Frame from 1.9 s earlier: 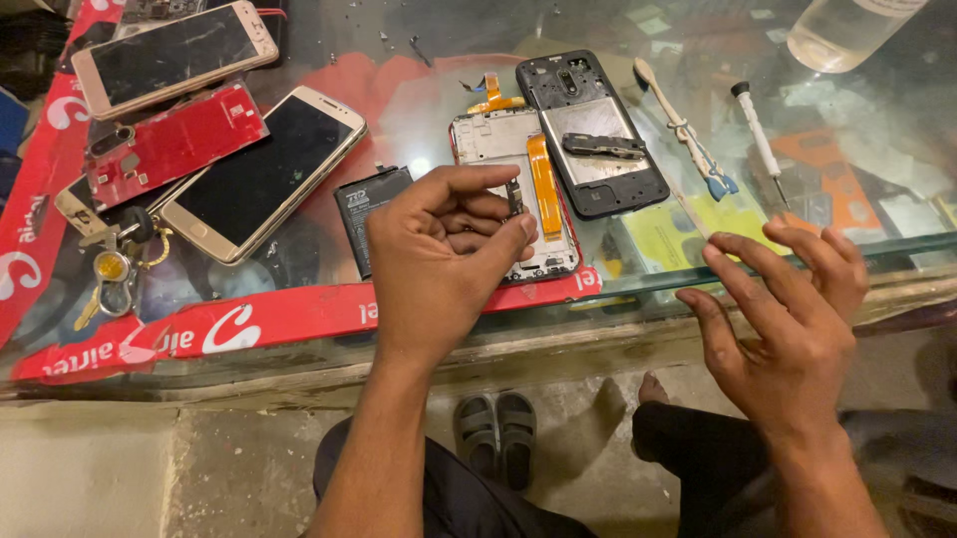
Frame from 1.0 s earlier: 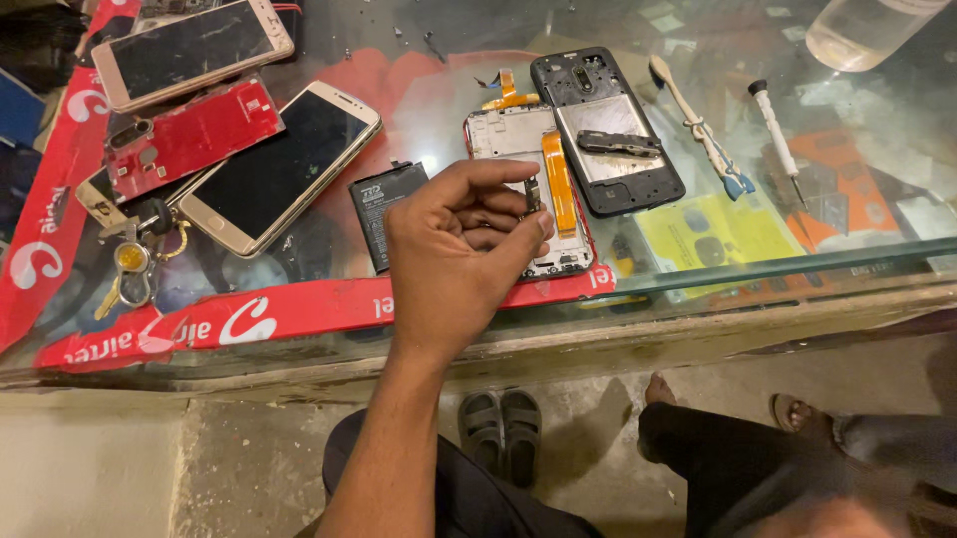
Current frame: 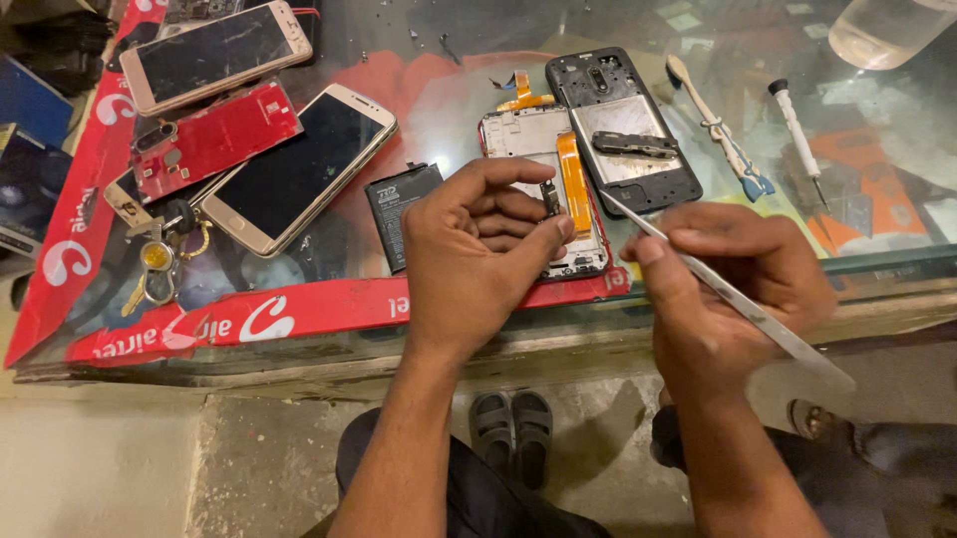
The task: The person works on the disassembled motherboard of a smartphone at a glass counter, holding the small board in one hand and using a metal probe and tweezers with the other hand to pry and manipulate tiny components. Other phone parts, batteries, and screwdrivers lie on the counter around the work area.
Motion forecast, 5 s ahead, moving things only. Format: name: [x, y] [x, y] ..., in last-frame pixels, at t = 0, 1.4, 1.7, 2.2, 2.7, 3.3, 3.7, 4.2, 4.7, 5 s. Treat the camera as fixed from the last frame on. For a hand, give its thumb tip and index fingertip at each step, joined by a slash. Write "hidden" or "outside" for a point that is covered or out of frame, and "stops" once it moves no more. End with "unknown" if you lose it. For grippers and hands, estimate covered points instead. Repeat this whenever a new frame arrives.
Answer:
long flat metal probe tool: [712, 279] [659, 302] [644, 303] stops
right hand: [662, 239]/[700, 243] [591, 228]/[608, 228] [582, 228]/[597, 227] [585, 223]/[600, 229] [584, 223]/[601, 228] [585, 231]/[605, 237] [582, 223]/[600, 234] [582, 230]/[600, 235] stops

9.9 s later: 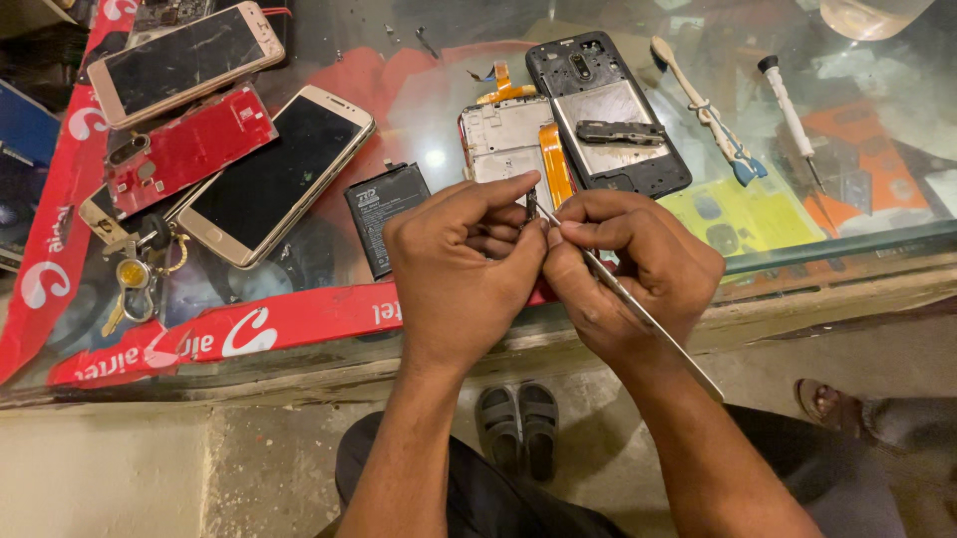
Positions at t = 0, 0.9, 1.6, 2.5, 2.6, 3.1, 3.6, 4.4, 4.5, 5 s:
long flat metal probe tool: [628, 300] [627, 298] [633, 294] [630, 286] [631, 286] [639, 283] [639, 282] [666, 282] stops
left hand: [532, 217]/[531, 174] [533, 211]/[537, 173] [535, 210]/[536, 175] [543, 214]/[553, 176] [544, 217]/[553, 179] [550, 216]/[555, 173] [536, 201]/[535, 158] [525, 190]/[528, 172] [521, 192]/[531, 173] [523, 201]/[541, 167]
right hand: [561, 229]/[582, 230] [563, 227]/[583, 227] [568, 226]/[582, 226] [557, 203]/[569, 182] [560, 203]/[571, 186] [581, 197]/[577, 185] [592, 218]/[606, 202] [588, 224]/[602, 223] [589, 225]/[602, 220] [597, 226]/[606, 221]

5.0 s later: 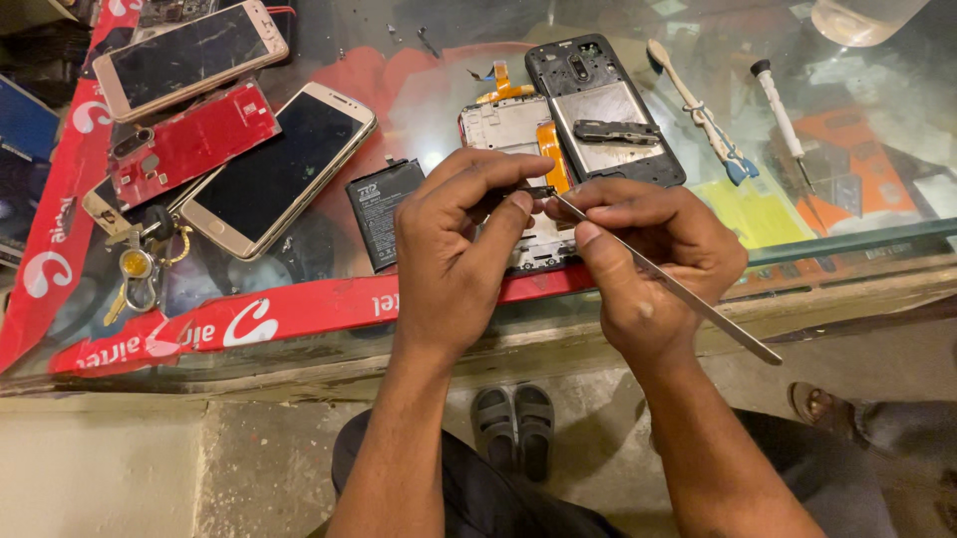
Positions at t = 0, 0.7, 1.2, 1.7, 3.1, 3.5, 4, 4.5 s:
small black circuit board: [523, 193] [514, 194] [516, 190] [510, 192] [500, 193] [502, 195] [504, 193] [504, 179]
long flat metal probe tool: [667, 278] [664, 273] [664, 265] [672, 248] [665, 235] [665, 235] [673, 236] [739, 236]
left hand: [521, 199]/[539, 165] [531, 207]/[541, 159] [536, 200]/[541, 156] [530, 200]/[539, 179] [528, 207]/[519, 168] [530, 206]/[520, 174] [529, 202]/[524, 177] [518, 178]/[505, 167]
right hand: [593, 224]/[602, 219] [587, 223]/[596, 218] [587, 213]/[593, 211] [586, 204]/[591, 205] [585, 205]/[587, 207] [584, 208]/[584, 209] [601, 207]/[599, 205] [766, 192]/[703, 231]

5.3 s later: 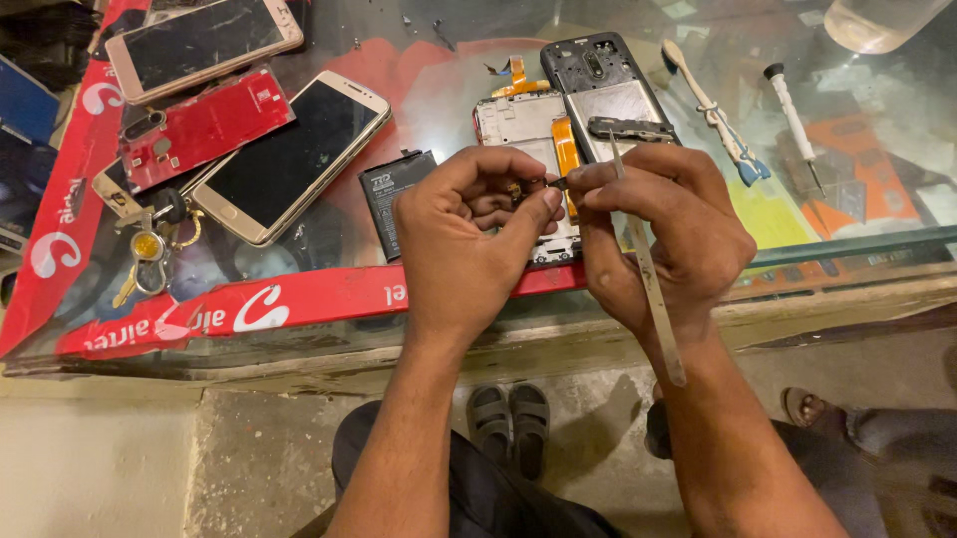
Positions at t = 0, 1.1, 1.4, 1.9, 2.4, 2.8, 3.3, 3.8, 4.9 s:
long flat metal probe tool: [646, 265] [631, 255] [632, 253] [606, 259] [596, 253] [596, 255] [625, 247] [650, 240] [741, 232]
left hand: [548, 190]/[539, 176] [550, 192]/[539, 179] [550, 192]/[540, 182] [551, 199]/[542, 192] [545, 194]/[537, 186] [537, 182]/[532, 172] [528, 177]/[525, 169] [537, 185]/[521, 170] [530, 180]/[517, 174]
right hand: [591, 191]/[594, 189] [582, 186]/[610, 195] [585, 187]/[609, 199] [569, 197]/[584, 209] [557, 201]/[579, 206] [560, 209]/[583, 208] [588, 185]/[617, 204] [600, 173]/[635, 199] [697, 163]/[721, 168]

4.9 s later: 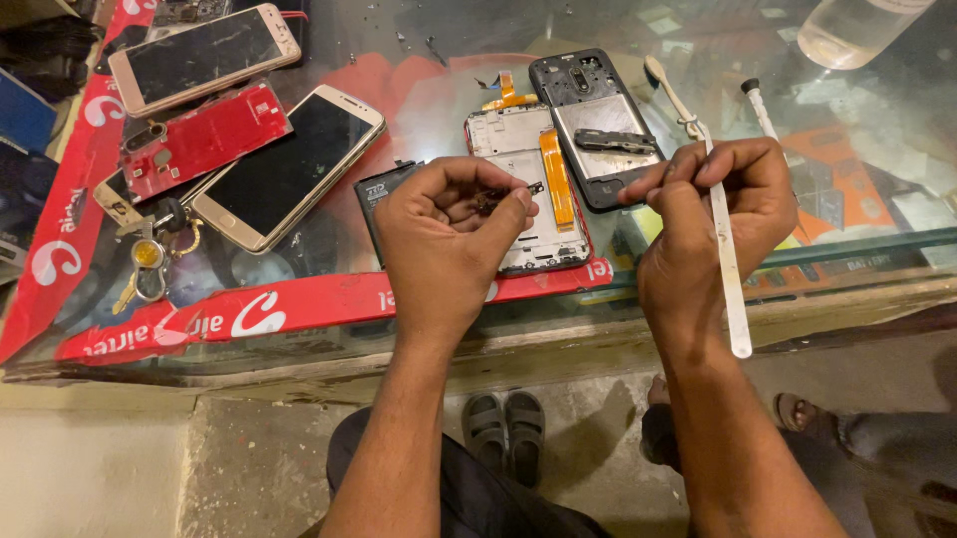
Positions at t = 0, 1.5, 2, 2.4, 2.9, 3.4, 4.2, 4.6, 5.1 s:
small black circuit board: [508, 194] [542, 207] [548, 208] [548, 194] [544, 197] [542, 199] [541, 208] [539, 212] [540, 216]
long flat metal probe tool: [724, 239] [678, 258] [664, 260] [708, 245] [665, 265] [657, 259] [660, 247] stops
left hand: [520, 189]/[508, 184] [553, 214]/[548, 192] [546, 215]/[540, 204] [543, 206]/[529, 188] [543, 209]/[538, 161] [542, 209]/[540, 169] [537, 214]/[541, 175] [537, 218]/[541, 182] [541, 220]/[544, 186]
right hand: [681, 173]/[703, 178] [581, 194]/[603, 195] [578, 197]/[586, 174] [649, 189]/[610, 152] [602, 220]/[611, 217] [593, 221]/[599, 213] [587, 222]/[596, 213] stops

